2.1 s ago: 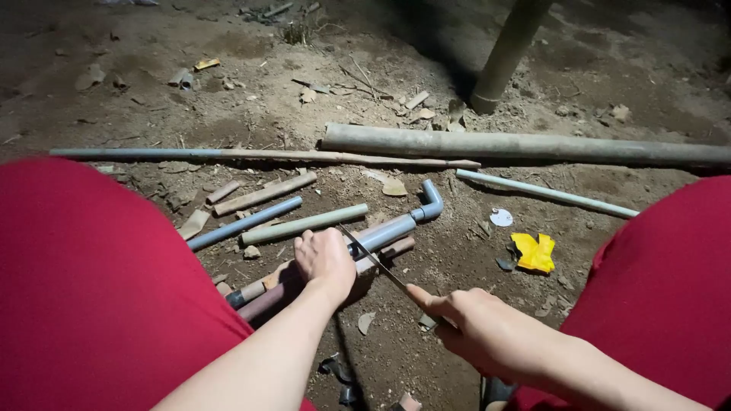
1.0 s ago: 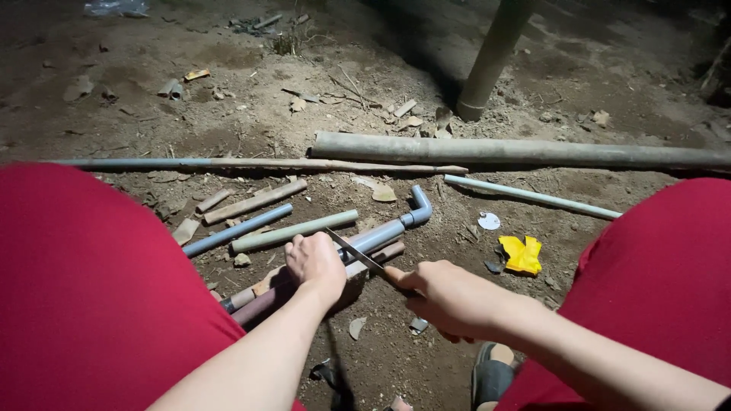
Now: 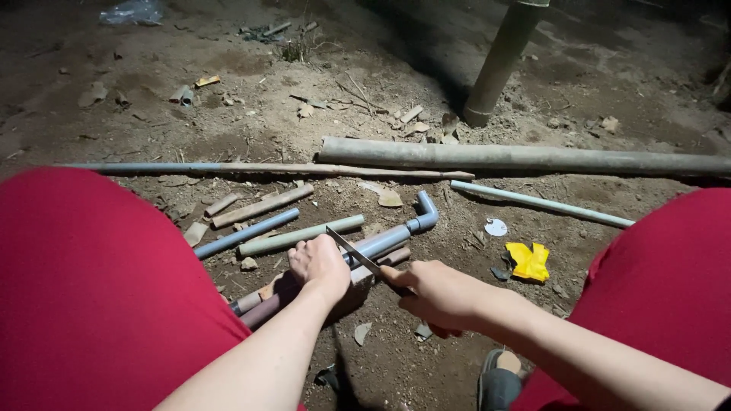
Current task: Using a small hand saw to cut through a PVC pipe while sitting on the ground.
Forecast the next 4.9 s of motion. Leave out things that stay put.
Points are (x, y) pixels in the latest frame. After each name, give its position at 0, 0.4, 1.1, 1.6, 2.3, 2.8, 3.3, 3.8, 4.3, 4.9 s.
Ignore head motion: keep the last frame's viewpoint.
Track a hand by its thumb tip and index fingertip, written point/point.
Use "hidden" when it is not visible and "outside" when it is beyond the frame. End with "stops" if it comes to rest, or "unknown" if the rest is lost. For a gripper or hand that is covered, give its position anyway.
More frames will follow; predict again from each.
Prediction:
small hand saw: (375, 269) (393, 275) (379, 268) (377, 271) (372, 265) (381, 279) (383, 276) (376, 275) (380, 274) (373, 264)
left hand: (323, 264)/(331, 264) (329, 260)/(331, 256) (329, 260)/(330, 256) (333, 253)/(326, 251) (333, 252)/(328, 252) (331, 251)/(331, 254) (327, 253)/(327, 254) (328, 256)/(329, 252) (327, 261)/(332, 258) (333, 265)/(338, 260)
right hand: (411, 308)/(383, 285) (429, 317)/(427, 322) (413, 308)/(384, 274) (406, 305)/(405, 313) (396, 296)/(395, 302) (423, 323)/(410, 324) (412, 314)/(387, 287) (413, 319)/(381, 287) (412, 313)/(383, 287) (410, 302)/(383, 274)

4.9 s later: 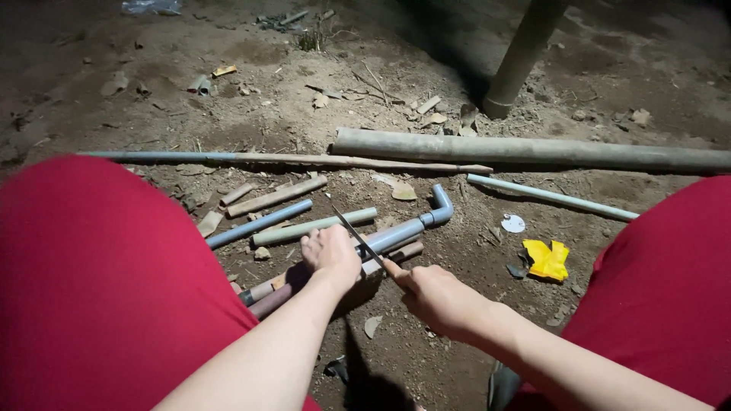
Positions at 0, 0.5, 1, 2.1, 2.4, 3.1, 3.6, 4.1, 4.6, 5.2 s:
small hand saw: (376, 258) (379, 264) (382, 270) (385, 280) (369, 257) (369, 256) (381, 268) (396, 281) (390, 275) (372, 259)
left hand: (337, 259)/(342, 253) (340, 251)/(326, 237) (328, 245)/(331, 243) (326, 241)/(329, 243) (332, 233)/(330, 236) (330, 243)/(337, 243) (334, 241)/(333, 241) (334, 241)/(334, 242) (332, 244)/(336, 245) (338, 247)/(337, 244)
right hand: (413, 298)/(386, 269) (409, 303)/(385, 271) (417, 318)/(387, 280) (418, 330)/(386, 289) (388, 294)/(380, 286) (389, 289)/(376, 278) (398, 304)/(378, 266) (422, 328)/(403, 319) (415, 320)/(386, 287) (390, 292)/(378, 280)

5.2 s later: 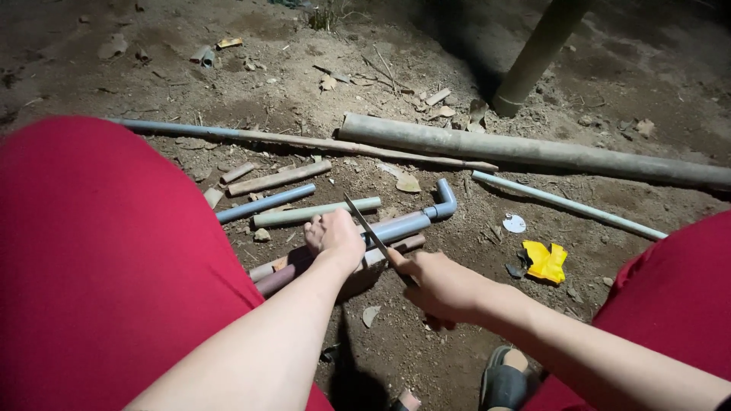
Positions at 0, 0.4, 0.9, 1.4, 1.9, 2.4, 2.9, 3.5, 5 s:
small hand saw: (387, 253) (393, 270) (390, 253) (410, 270) (414, 275) (386, 246) (390, 249) (414, 276) (434, 298)
maroon PVC pipe with blue-gray end: (367, 240) (365, 238) (365, 236) (366, 236) (364, 235) (365, 236) (365, 237) (369, 238) (354, 250)
left hand: (347, 238)/(345, 235) (350, 245)/(344, 235) (341, 233)/(345, 233) (342, 235)/(343, 233) (344, 234)/(345, 236) (345, 240)/(347, 240) (342, 237)/(344, 238) (342, 238)/(346, 239) (343, 227)/(349, 216)
right hand: (405, 289)/(391, 276) (421, 317)/(398, 285) (413, 285)/(395, 262) (449, 323)/(421, 297) (454, 324)/(418, 281) (410, 294)/(397, 283) (419, 290)/(405, 275) (450, 322)/(421, 290) (444, 322)/(408, 325)

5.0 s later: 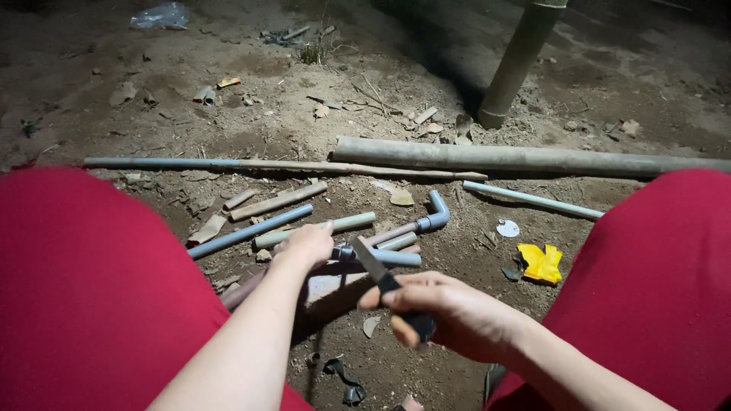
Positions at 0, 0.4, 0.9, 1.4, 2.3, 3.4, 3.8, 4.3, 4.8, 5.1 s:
small hand saw: (385, 280) (385, 282) (378, 249) (379, 228) (438, 201) (445, 194) stops
maroon PVC pipe with blue-gray end: (338, 253) (326, 249) (322, 209) (366, 234) (373, 230) (379, 239) (381, 240) (384, 242) stops
left hand: (324, 232)/(332, 223) (309, 245)/(331, 254) (293, 195)/(300, 234) (344, 213)/(348, 242) (372, 238)/(363, 248) (383, 244)/(371, 250) (380, 247)/(378, 257) (379, 239)/(381, 251) (380, 217)/(381, 262) (374, 225)/(374, 260)
right hand: (393, 300)/(365, 306) (398, 315)/(388, 328) (399, 265)/(380, 278) (397, 244)/(397, 228) (429, 200)/(422, 233) (434, 207)/(440, 236) (423, 205)/(450, 247) (420, 212)/(445, 245) (421, 205)/(428, 235) (426, 207)/(433, 234)

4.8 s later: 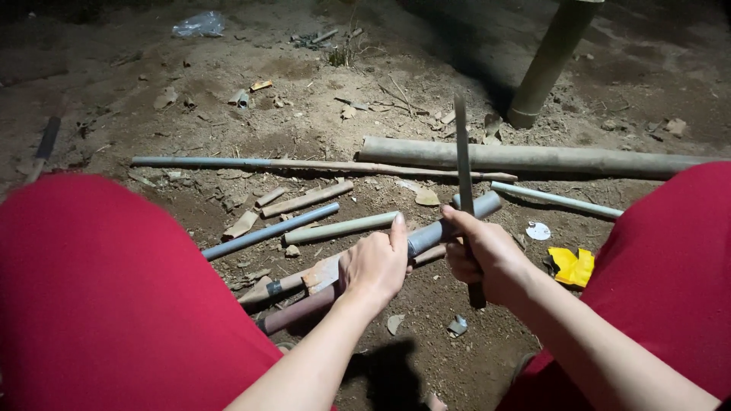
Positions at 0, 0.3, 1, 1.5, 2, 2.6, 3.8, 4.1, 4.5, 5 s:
small hand saw: (466, 196) (469, 199) (418, 270) (410, 279) (407, 280) (391, 268) (385, 253) (393, 261) (393, 260) (401, 260)
maroon PVC pipe with blue-gray end: (409, 244) (409, 244) (367, 250) (367, 249) (367, 247) (367, 248) (365, 243) stops
left hand: (403, 216)/(403, 261) (396, 224)/(396, 259) (350, 261)/(356, 251) (345, 258)/(352, 260) (342, 251)/(346, 257) (346, 247)/(349, 250) (342, 248)/(343, 245) stops
right hand: (444, 205)/(451, 235) (450, 207)/(456, 235) (429, 301)/(428, 301) (421, 311)/(427, 321) (419, 310)/(431, 318) (419, 302)/(402, 290) (397, 274)/(399, 299) (412, 293)/(390, 286) (406, 284)/(397, 298) (417, 286)/(400, 288)

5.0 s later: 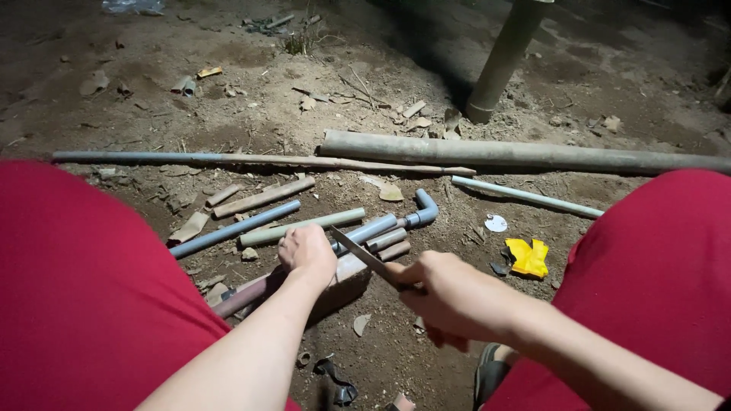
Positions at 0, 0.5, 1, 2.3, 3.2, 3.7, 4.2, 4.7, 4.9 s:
small hand saw: (383, 269) (363, 261) (355, 253) (355, 258) (356, 264) (357, 262) (360, 259) (369, 258) (362, 264)
right hand: (401, 298)/(381, 299) (381, 290)/(376, 306) (373, 282)/(370, 294) (374, 283)/(375, 302) (377, 298)/(385, 321) (390, 297)/(368, 278) (382, 285)/(380, 289) (396, 283)/(400, 303) (381, 291)/(396, 317)

